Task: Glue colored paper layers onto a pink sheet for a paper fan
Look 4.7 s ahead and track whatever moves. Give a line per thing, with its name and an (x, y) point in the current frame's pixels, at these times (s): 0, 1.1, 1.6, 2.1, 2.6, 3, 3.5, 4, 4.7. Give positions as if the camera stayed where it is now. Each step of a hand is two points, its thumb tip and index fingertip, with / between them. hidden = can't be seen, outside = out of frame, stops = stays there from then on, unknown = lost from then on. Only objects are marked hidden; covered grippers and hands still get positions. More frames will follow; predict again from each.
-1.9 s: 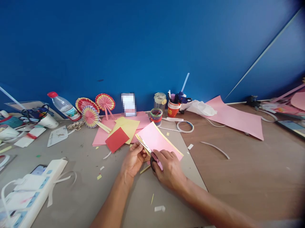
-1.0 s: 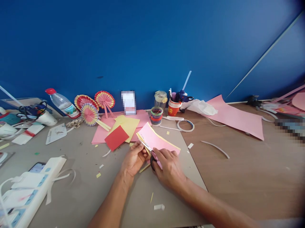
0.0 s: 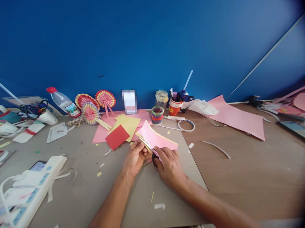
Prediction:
pink sheet with yellow borders: (155, 139) (155, 139) (157, 139) (157, 139) (157, 140) (157, 140) (156, 140) (157, 140) (156, 151)
black-handled scissors: (152, 151) (152, 148) (151, 146) (152, 147) (151, 146) (153, 145) (151, 144) (151, 144) (176, 134)
left hand: (146, 141)/(143, 143) (146, 142)/(142, 143) (149, 143)/(146, 146) (149, 143)/(146, 146) (150, 143)/(147, 147) (150, 144)/(150, 142) (150, 144)/(151, 141) (150, 144)/(150, 142) (143, 142)/(143, 137)
right hand: (158, 156)/(154, 148) (157, 157)/(156, 146) (157, 154)/(154, 143) (158, 156)/(155, 145) (157, 153)/(154, 143) (159, 153)/(155, 143) (158, 152)/(155, 142) (157, 152)/(154, 143) (178, 140)/(177, 134)

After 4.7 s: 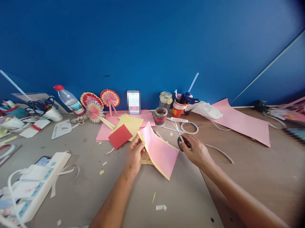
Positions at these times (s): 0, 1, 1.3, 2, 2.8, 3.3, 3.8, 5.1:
pink sheet with yellow borders: (159, 152) (153, 154) (153, 159) (155, 154) (164, 159) (165, 162) (168, 169) (171, 169)
creased yellow paper piece: (146, 159) (146, 159) (146, 159) (146, 159) (146, 159) (146, 159) (160, 145) (145, 115)
left hand: (146, 142)/(146, 137) (142, 140)/(143, 136) (142, 139)/(142, 137) (142, 139)/(143, 140) (130, 136)/(132, 134) (146, 150)/(153, 148) (148, 154)/(155, 156) (157, 163)/(158, 158)
right hand: (181, 142)/(180, 136) (162, 139)/(156, 136) (146, 142)/(146, 139) (155, 135)/(154, 137) (184, 155)/(182, 146) (179, 151)/(176, 138) (168, 139)/(163, 140) (155, 112)/(152, 113)

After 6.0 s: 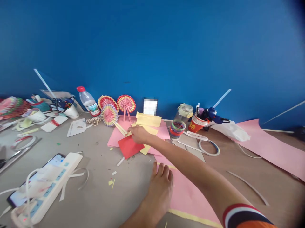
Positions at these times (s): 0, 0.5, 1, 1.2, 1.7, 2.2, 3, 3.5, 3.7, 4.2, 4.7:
red paper square: (131, 146) (198, 185) (179, 189) (172, 183) (175, 181) (172, 178) (168, 175) stops
right hand: (134, 134)/(129, 132) (196, 170)/(190, 165) (181, 174)/(173, 169) (177, 171)/(170, 163) (184, 173)/(174, 163) (185, 173)/(172, 164) (172, 181)/(165, 173) (174, 181)/(168, 177) stops

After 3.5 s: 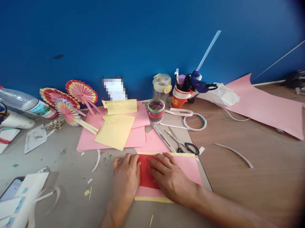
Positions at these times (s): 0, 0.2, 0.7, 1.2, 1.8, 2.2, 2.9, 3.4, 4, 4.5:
black-handled scissors: (182, 145) (182, 145) (182, 145) (182, 145) (182, 145) (182, 145) (182, 145) (182, 145) (181, 140) (183, 134)
red paper square: (149, 171) (148, 172) (148, 171) (149, 172) (153, 171) stops
left hand: (136, 161)/(139, 159) (132, 159)/(136, 157) (134, 158)/(137, 154) (137, 159)/(142, 157) (143, 163)/(150, 164) (148, 169)/(155, 160) stops
right hand: (156, 175)/(149, 171) (157, 175)/(150, 173) (158, 174)/(151, 171) (159, 173)/(152, 171) (162, 173)/(154, 170) (180, 165)/(167, 163) (180, 163)/(169, 155) (198, 154)/(188, 146) (194, 142)/(187, 141) (185, 131)/(179, 125)

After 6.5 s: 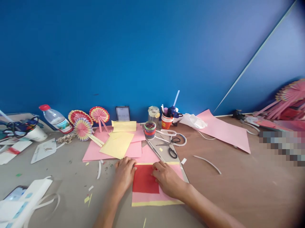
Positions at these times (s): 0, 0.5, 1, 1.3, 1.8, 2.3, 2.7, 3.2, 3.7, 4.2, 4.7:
pink sheet with yellow borders: (160, 187) (160, 187) (160, 187) (160, 187) (160, 187) (160, 187) (145, 186) (146, 189) (130, 191) (122, 184) (129, 185)
red paper square: (146, 179) (145, 180) (144, 179) (141, 177) (140, 179) (138, 177) (133, 175) (134, 180) (128, 173) (115, 169) (113, 178)
white double-sided tape roll: (179, 139) (179, 139) (179, 139) (179, 139) (178, 137) (179, 138) (179, 137) (191, 129) (154, 147) (147, 160) (141, 161)
left hand: (133, 167)/(136, 164) (133, 167)/(137, 163) (133, 165)/(137, 167) (131, 161)/(134, 162) (130, 160)/(135, 160) (130, 158)/(132, 155) (126, 156)/(127, 155) (131, 162)/(132, 159) (122, 155)/(122, 154) (111, 153)/(110, 153) (111, 156)/(113, 153)
right hand: (159, 177)/(155, 180) (155, 169)/(148, 162) (153, 163)/(150, 163) (163, 154)/(159, 152) (178, 145)/(174, 140) (179, 145)/(174, 140) (183, 141)/(178, 133) (190, 135)/(195, 123) (162, 150)/(159, 140) (141, 175)/(135, 170) (135, 167)/(136, 161)

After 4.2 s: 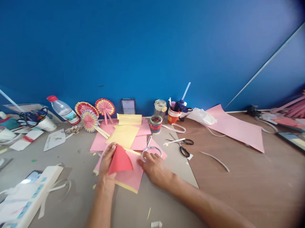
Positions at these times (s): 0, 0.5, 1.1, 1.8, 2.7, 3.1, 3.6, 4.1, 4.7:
pink sheet with yellow borders: (128, 175) (135, 177) (155, 169) (162, 182) stops
red paper square: (121, 161) (119, 169) (133, 178) (143, 184) (122, 159) (120, 159) stops
white double-sided tape roll: (152, 154) (147, 154) hidden hidden (149, 161) (149, 158) (149, 154) (152, 149) (153, 148)
left hand: (117, 146)/(115, 145) (117, 148)/(118, 145) (133, 163)/(134, 159) (145, 173)/(145, 171) (111, 149)/(113, 146) (144, 158)/(147, 157) (141, 156)/(142, 146) (145, 158)/(145, 145) (145, 157)/(145, 154)
right hand: (146, 168)/(140, 162) (141, 160)/(141, 154) (165, 166)/(170, 166) (171, 149)/(171, 146) (155, 163)/(150, 148) (153, 164)/(148, 151) (153, 164)/(153, 168) (152, 160)/(148, 161) (152, 160)/(149, 161)

